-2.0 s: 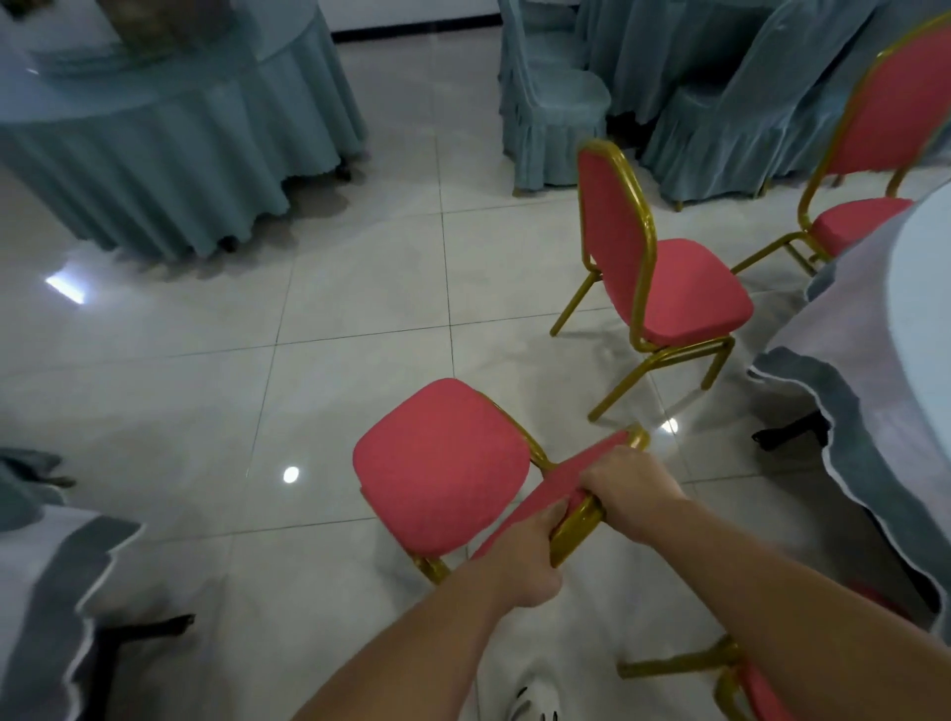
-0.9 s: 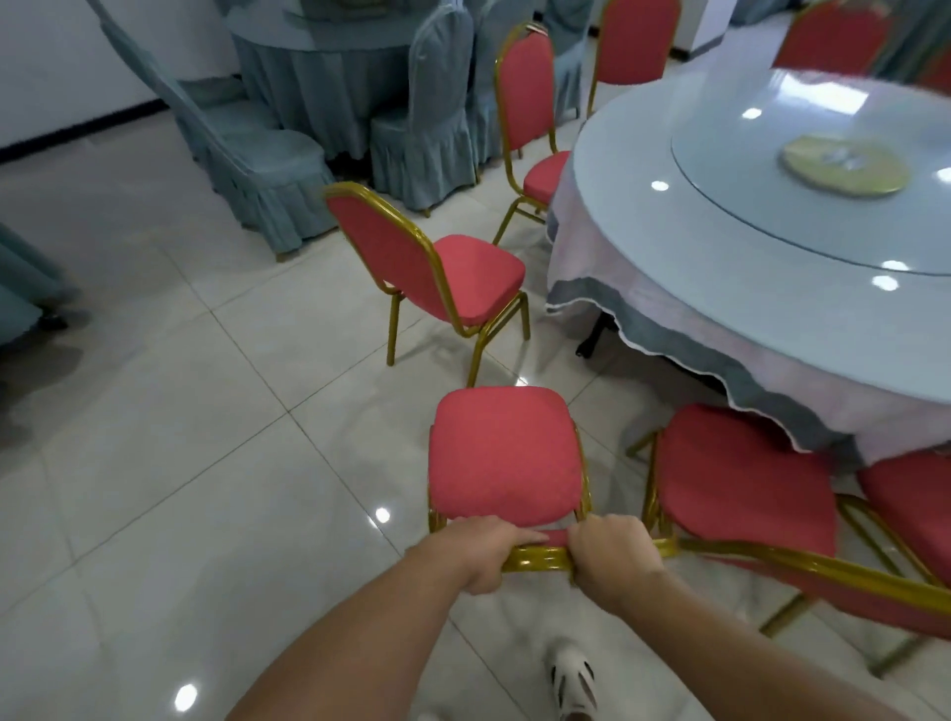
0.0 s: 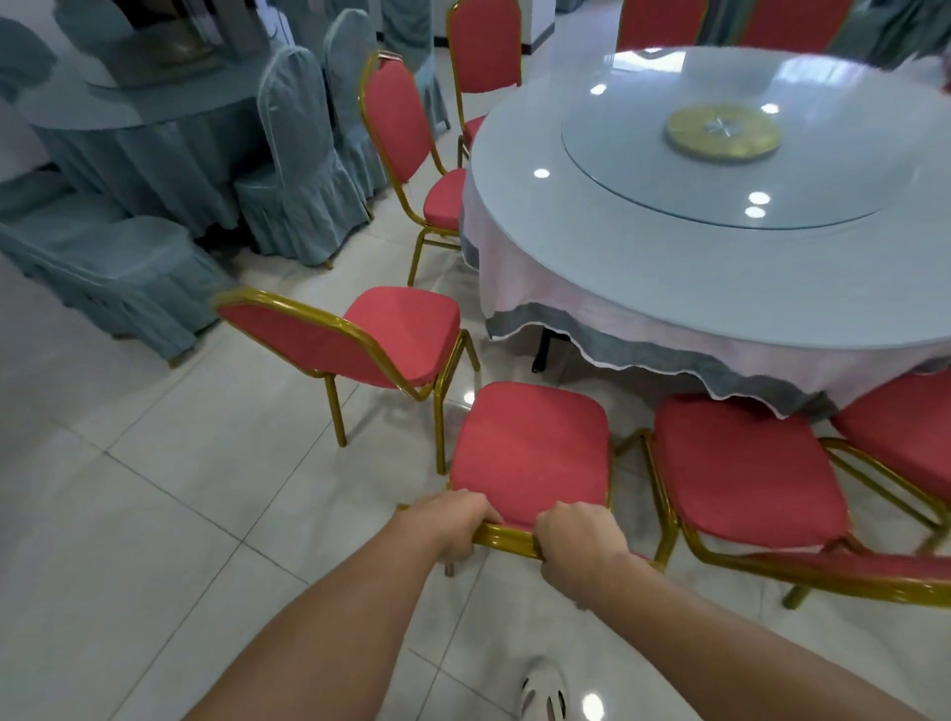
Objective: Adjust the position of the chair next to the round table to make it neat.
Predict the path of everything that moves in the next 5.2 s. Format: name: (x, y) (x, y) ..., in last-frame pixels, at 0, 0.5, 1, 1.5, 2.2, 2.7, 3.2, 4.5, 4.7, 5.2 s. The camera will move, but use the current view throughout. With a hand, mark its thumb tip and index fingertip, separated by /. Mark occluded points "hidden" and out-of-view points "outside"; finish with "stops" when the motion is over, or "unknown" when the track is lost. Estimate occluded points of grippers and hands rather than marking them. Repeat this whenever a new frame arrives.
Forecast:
red padded chair with gold frame: (530, 464) (532, 428) (528, 430) (534, 422) (534, 421) (536, 408) stops
left hand: (464, 540)/(507, 535) (424, 435)/(462, 442) (378, 406)/(401, 420) (402, 391)/(425, 407) (394, 391)/(402, 383) (400, 374)/(406, 371) (373, 319)/(385, 313) (214, 299)/(232, 305) (215, 272)/(237, 279) (225, 260)/(237, 268)
right hand: (563, 542)/(555, 541) (545, 495)/(539, 486) (484, 487)/(481, 484) (499, 466)/(497, 461) (480, 461)/(475, 444) (505, 438)/(492, 421) (394, 360)/(436, 338) (256, 312)/(265, 310) (248, 293)/(260, 292) (252, 272)/(264, 273)

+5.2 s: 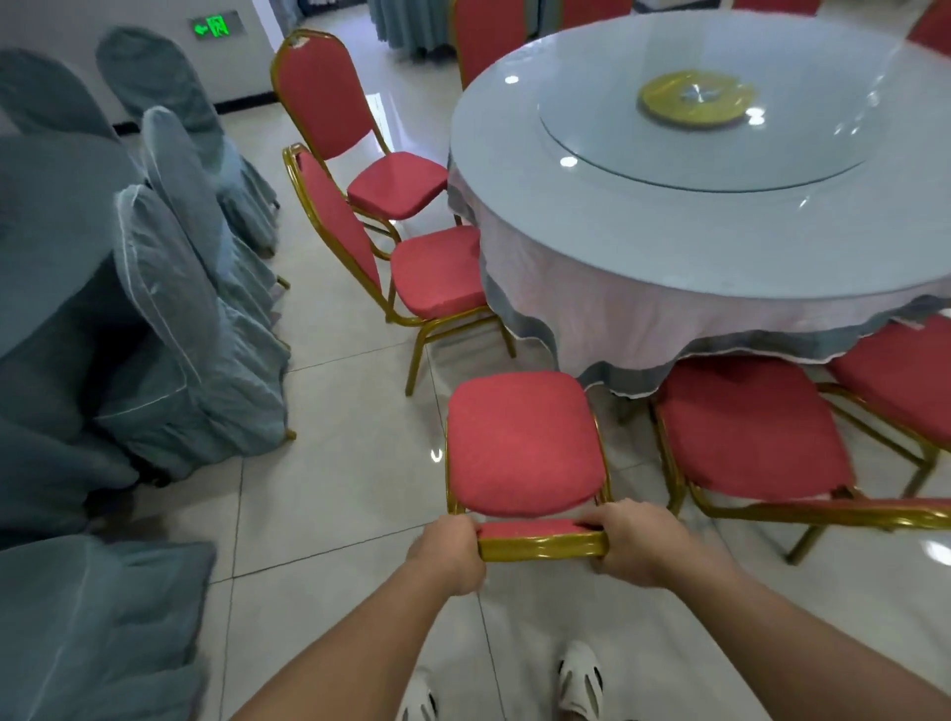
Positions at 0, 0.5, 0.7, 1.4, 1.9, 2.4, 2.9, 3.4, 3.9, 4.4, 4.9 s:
red padded chair with gold frame: (526, 453) (510, 464) (508, 467) (525, 430) (533, 398) (534, 382) (529, 381) (529, 375) (516, 359) (495, 319) (495, 319)
left hand: (471, 562)/(487, 556) (409, 568)/(428, 572) (380, 548)/(405, 545) (395, 450)/(417, 452) (406, 395)/(425, 396) (404, 367)/(419, 373) (403, 359)/(415, 366) (403, 347)/(416, 354) (371, 303)/(387, 286) (317, 201)/(328, 192) (265, 149)/(276, 143)
right hand: (591, 552)/(577, 535) (530, 593)/(530, 592) (489, 593)/(484, 605) (482, 498)/(473, 495) (479, 423)/(475, 410) (476, 400)/(469, 382) (472, 401)/(463, 385) (470, 388)/(461, 376) (391, 325)/(434, 305) (338, 211)/(367, 190) (280, 159)/(299, 143)

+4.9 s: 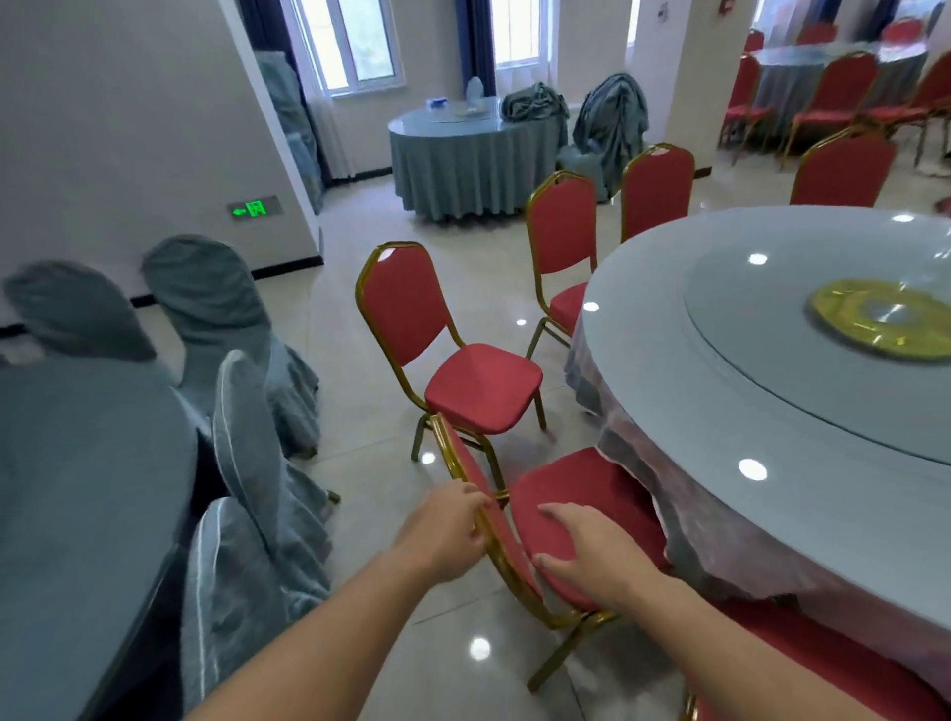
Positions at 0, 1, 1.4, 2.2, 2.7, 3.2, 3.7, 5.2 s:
red padded chair with gold frame: (576, 513) (574, 525) (582, 527) (577, 511) (578, 504) (573, 507) (565, 495) (562, 481)
left hand: (495, 523)/(498, 496) (446, 462)/(457, 459) (448, 457)/(454, 455) (451, 422)/(456, 430) (458, 405)/(458, 415) (445, 406)/(449, 420) (462, 376)/(442, 376) (393, 253)/(401, 258)
right hand: (532, 551)/(538, 498) (447, 483)/(472, 463) (456, 483)/(471, 472) (460, 450)/(460, 455) (465, 436)/(469, 441) (448, 442)/(455, 444) (460, 380)/(455, 408) (394, 261)/(414, 267)

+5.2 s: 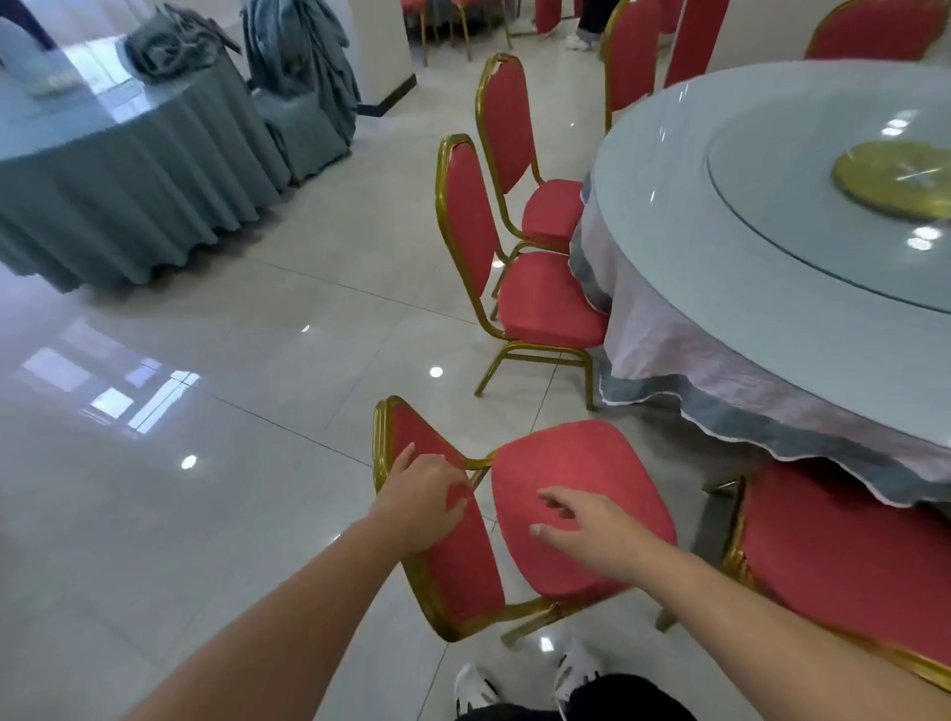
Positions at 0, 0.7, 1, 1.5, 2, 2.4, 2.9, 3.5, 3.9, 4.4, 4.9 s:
red padded chair with gold frame: (565, 502) (571, 500) (573, 503) (594, 484) (596, 483) (602, 478) (604, 484) (617, 462) (620, 442) (637, 433) (636, 432)
left hand: (467, 493)/(473, 482) (406, 547)/(423, 495) (420, 539)/(436, 489) (482, 501)/(467, 458) (469, 490)/(482, 456) (444, 419)/(457, 407) (451, 397)/(471, 415) (479, 383)/(495, 394) (501, 372)/(510, 379) (535, 365)/(545, 373) (538, 367)/(546, 373)
right hand: (530, 525)/(538, 488) (419, 544)/(446, 493) (418, 557)/(441, 521) (484, 545)/(501, 520) (465, 527)/(489, 502) (470, 512)/(486, 514) (505, 521)/(511, 495) (548, 491)/(543, 465) (576, 469)/(565, 447) (626, 454)/(612, 430) (622, 454)/(612, 432)

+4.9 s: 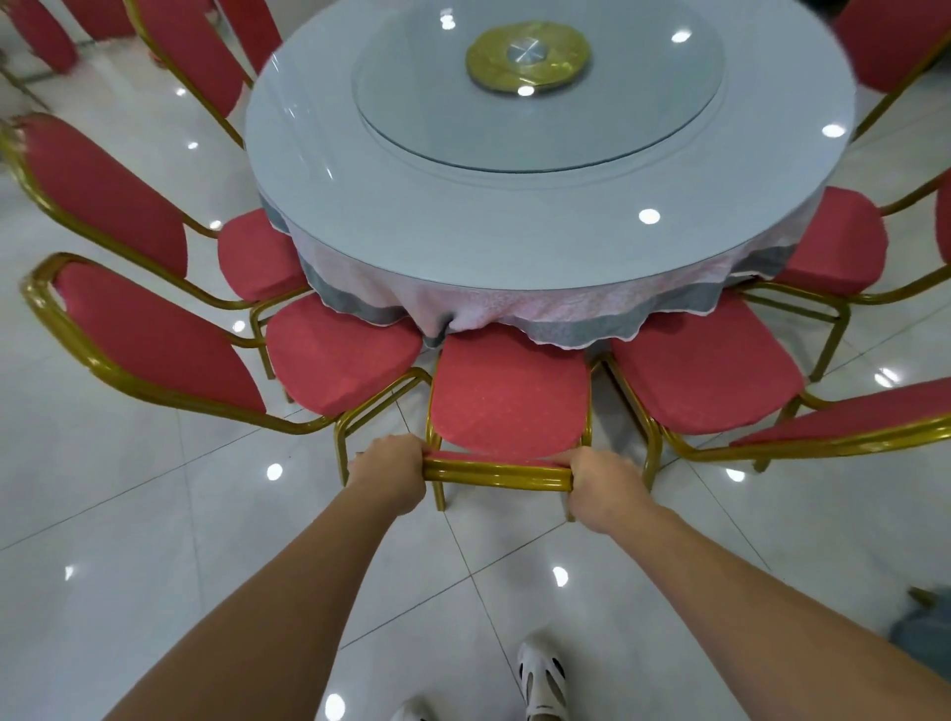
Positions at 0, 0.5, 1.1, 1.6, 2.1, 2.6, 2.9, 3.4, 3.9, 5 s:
red padded chair with gold frame: (510, 398) (508, 393) (489, 388) stops
red padded chair with gold frame: (257, 257) (257, 257) (257, 257) (257, 257) (257, 257) (257, 257) (257, 257) (255, 243) (266, 237) (283, 200)
left hand: (416, 469)/(429, 466) (403, 491)/(407, 448) (131, 415)/(159, 386) (17, 355)/(50, 347) outside/(26, 270) (45, 257)/(66, 253) (2, 213)/(29, 208) outside (28, 118)/(32, 116) (72, 105)/(94, 123)
right hand: (574, 485)/(543, 468) (552, 501)/(546, 491) (198, 454)/(214, 397) (80, 390)/(109, 342) (20, 291)/(53, 264) (4, 250)/(55, 234) outside/(20, 227) outside/(38, 168) (38, 174)/(69, 149) (103, 136)/(142, 132)

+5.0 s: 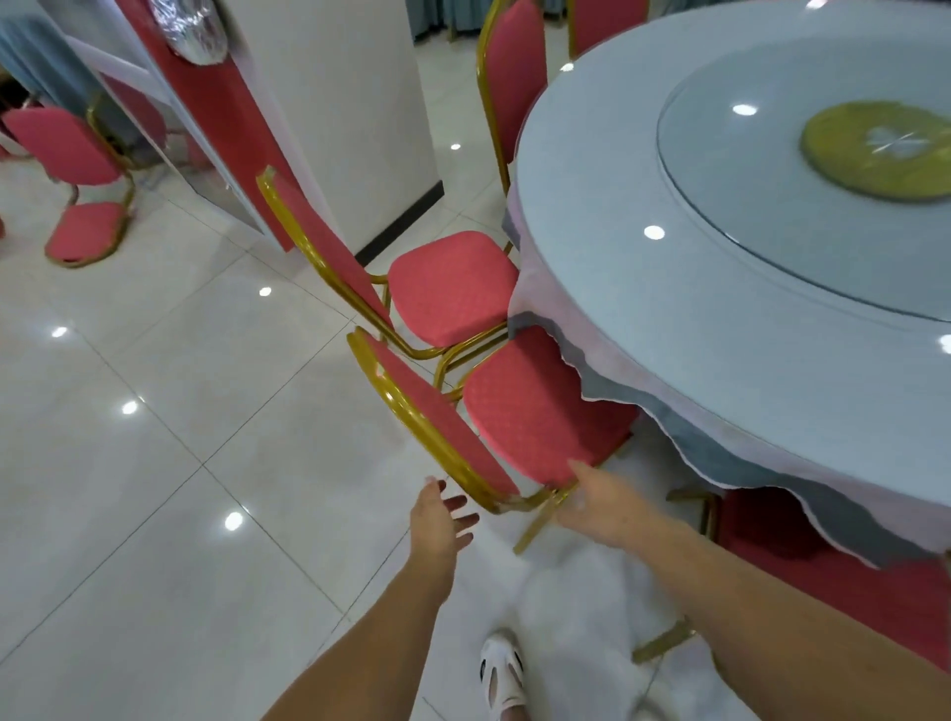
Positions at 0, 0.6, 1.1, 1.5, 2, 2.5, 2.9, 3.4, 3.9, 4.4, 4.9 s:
red padded chair with gold frame: (825, 580) (825, 580) (818, 611) (826, 620) (771, 590) (766, 562) (766, 562) (751, 552) (750, 541) (745, 548) (745, 548)
left hand: (432, 479)/(453, 484) (867, 644)/(841, 631) outside outside outside outside outside outside outside outside/(936, 685) (583, 549)/(578, 526)
right hand: (555, 517)/(565, 466) outside outside outside outside outside outside outside outside outside (727, 576)/(705, 528)

